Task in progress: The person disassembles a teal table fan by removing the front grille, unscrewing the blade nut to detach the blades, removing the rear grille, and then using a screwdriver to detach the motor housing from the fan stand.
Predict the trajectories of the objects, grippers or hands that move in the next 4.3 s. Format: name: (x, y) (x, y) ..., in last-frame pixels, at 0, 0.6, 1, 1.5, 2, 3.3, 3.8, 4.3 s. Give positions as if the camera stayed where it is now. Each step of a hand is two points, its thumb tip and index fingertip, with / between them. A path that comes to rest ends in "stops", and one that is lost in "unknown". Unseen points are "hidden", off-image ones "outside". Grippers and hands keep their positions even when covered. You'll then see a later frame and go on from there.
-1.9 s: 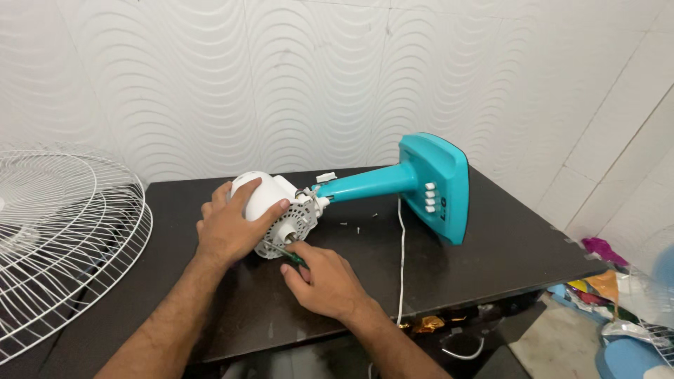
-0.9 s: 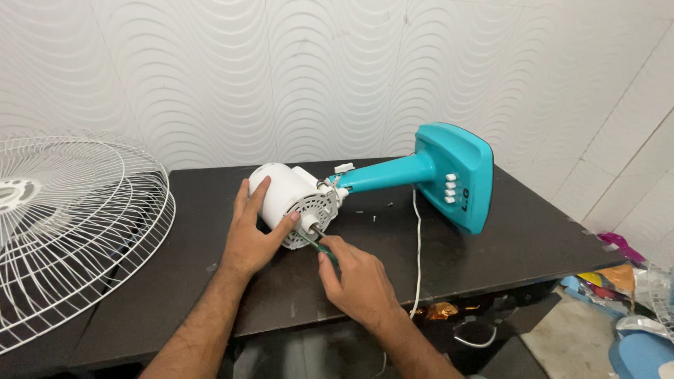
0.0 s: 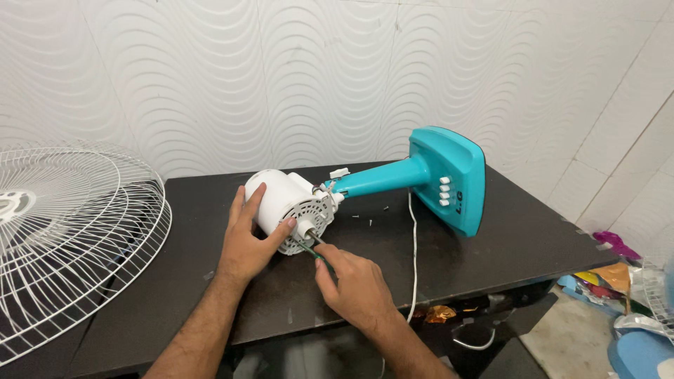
green-handled screwdriver: (319, 258) (318, 255) (310, 249) (311, 252) (309, 250) (306, 250) (301, 248) (301, 246)
right hand: (320, 262)/(318, 248) (319, 265)/(319, 250) (319, 267)/(316, 248) (317, 262)/(324, 254) (319, 256)/(329, 275) (304, 261)/(322, 264) (300, 259)/(321, 261) (300, 255)/(320, 260)

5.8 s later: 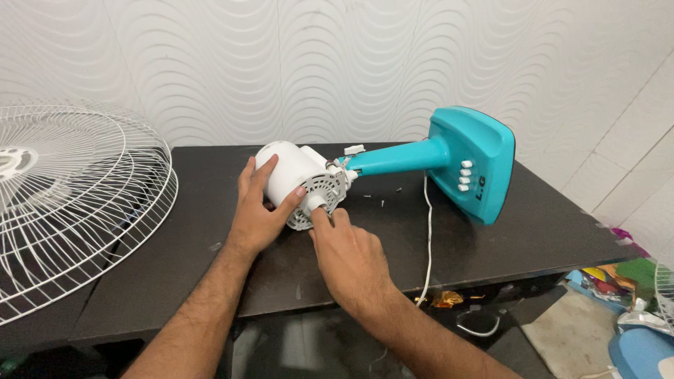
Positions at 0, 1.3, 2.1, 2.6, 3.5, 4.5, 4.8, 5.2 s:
green-handled screwdriver: (309, 219) hidden hidden hidden hidden hidden hidden (348, 209)
left hand: (303, 192)/(274, 155) (304, 194)/(274, 156) (304, 192)/(273, 156) (303, 193)/(273, 157) (302, 192)/(272, 158) (302, 193)/(272, 158) (302, 194)/(272, 157) (307, 211)/(273, 166)
right hand: (311, 234)/(324, 222) (315, 231)/(321, 223) (314, 224)/(320, 217) (326, 237)/(318, 215) (311, 226)/(322, 217) (309, 229)/(322, 223) (313, 235)/(322, 221) (334, 224)/(348, 216)

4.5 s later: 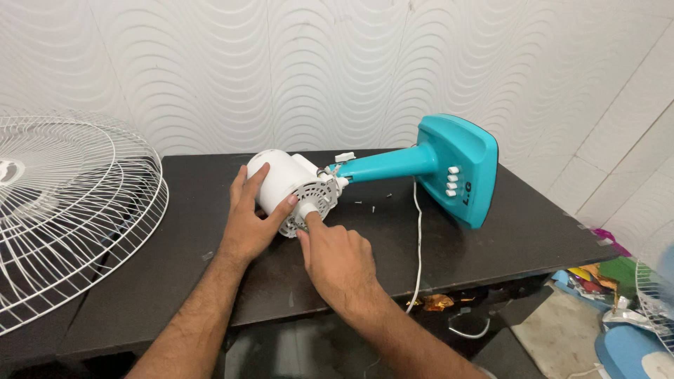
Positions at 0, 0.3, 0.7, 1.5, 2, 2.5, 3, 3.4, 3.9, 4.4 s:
green-handled screwdriver: hidden hidden (341, 215) (322, 227) (327, 229) (333, 236) (334, 231) (334, 211) (323, 237) (323, 234)
left hand: (295, 200)/(265, 165) (296, 200)/(265, 164) (301, 217)/(267, 173) (297, 220)/(294, 207) (295, 222)/(292, 207) (294, 220)/(289, 212) (293, 220)/(289, 209) (286, 215)/(270, 182) (308, 190)/(287, 157) (311, 189)/(285, 159)
right hand: (303, 236)/(315, 230) (307, 242)/(316, 227) (328, 231)/(341, 222) (322, 231)/(323, 215) (321, 235)/(322, 214) (320, 239)/(324, 216) (319, 237)/(327, 224) (332, 222)/(331, 207) (323, 243)/(327, 234) (323, 239)/(326, 233)

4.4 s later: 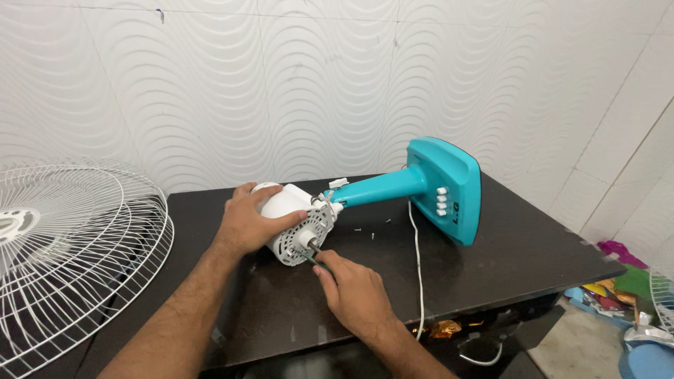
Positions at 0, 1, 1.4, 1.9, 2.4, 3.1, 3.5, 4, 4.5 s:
teal table fan body with white motor: (374, 189) (374, 187) (372, 187) (363, 175) stops
green-handled screwdriver: (317, 264) (320, 272) (312, 264) (317, 259) (316, 260) (331, 242) (332, 237) (330, 237) (326, 236)
left hand: (304, 219)/(278, 190) (303, 221)/(278, 191) (309, 218)/(277, 191) (317, 212)/(275, 192) stops
right hand: (317, 271)/(320, 263) (318, 277)/(318, 264) (318, 275)/(319, 263) (317, 271)/(329, 275) (313, 273)/(324, 279) (318, 241)/(319, 254) (316, 237)/(314, 245) stops

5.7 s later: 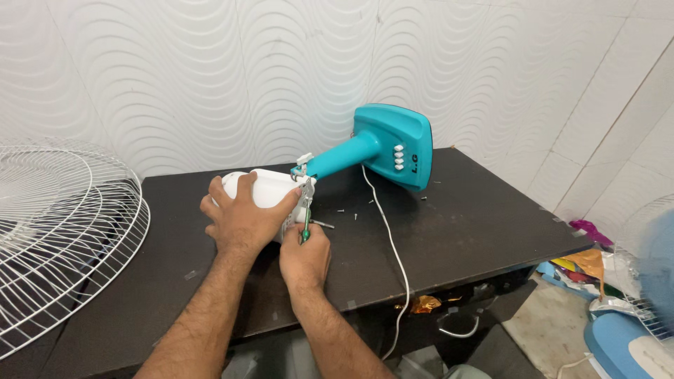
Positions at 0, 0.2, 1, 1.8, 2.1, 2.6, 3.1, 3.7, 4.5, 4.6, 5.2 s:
teal table fan body with white motor: (337, 159) (337, 157) (334, 159) (336, 168) stops
green-handled screwdriver: (306, 224) (307, 222) (405, 202) (399, 188) (369, 177) (287, 205) (285, 207) (282, 208) (296, 210) (296, 212) (301, 229)
left hand: (297, 199)/(252, 181) (297, 199)/(252, 180) (293, 201)/(252, 179) (249, 210)/(241, 175) (252, 211)/(251, 175) (272, 211)/(271, 190) (269, 210)/(276, 189) (270, 213)/(277, 190) (273, 219)/(278, 195) (272, 220)/(277, 196) (269, 213)/(269, 195)
right hand: (293, 226)/(294, 231) (296, 223)/(295, 228) (402, 207)/(406, 209) (391, 188)/(391, 190) (362, 180)/(360, 172) (292, 213)/(294, 206) (287, 216)/(292, 216) (277, 218)/(286, 214) (281, 221)/(294, 217) (281, 221)/(294, 216) (303, 229)/(305, 231)

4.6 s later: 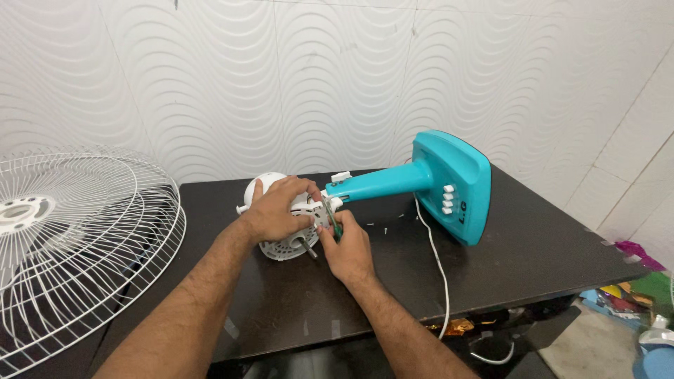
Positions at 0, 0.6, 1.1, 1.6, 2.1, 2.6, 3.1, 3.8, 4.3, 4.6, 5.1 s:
green-handled screwdriver: (334, 220) (339, 238) (338, 239) (327, 225) (333, 229) (340, 232) (333, 235) (338, 239) (340, 238) (332, 233) (334, 238)
left hand: (312, 228)/(316, 204) (309, 221)/(310, 203) (310, 220)/(311, 205) (310, 218)/(315, 202) (310, 218)/(316, 201) (312, 210)/(308, 202) (312, 211)/(304, 204) (304, 195)/(288, 197) (312, 190)/(294, 193) (315, 203)/(293, 201) (313, 211)/(292, 203)
right hand: (319, 229)/(331, 224) (342, 238)/(343, 240) (341, 238)/(340, 242) (329, 231)/(333, 234) (329, 220)/(331, 215) (347, 237)/(345, 242) (341, 238)/(339, 242) (333, 240)/(336, 236) (332, 238)/(335, 235) (336, 235)/(331, 229) (332, 239)/(328, 233)

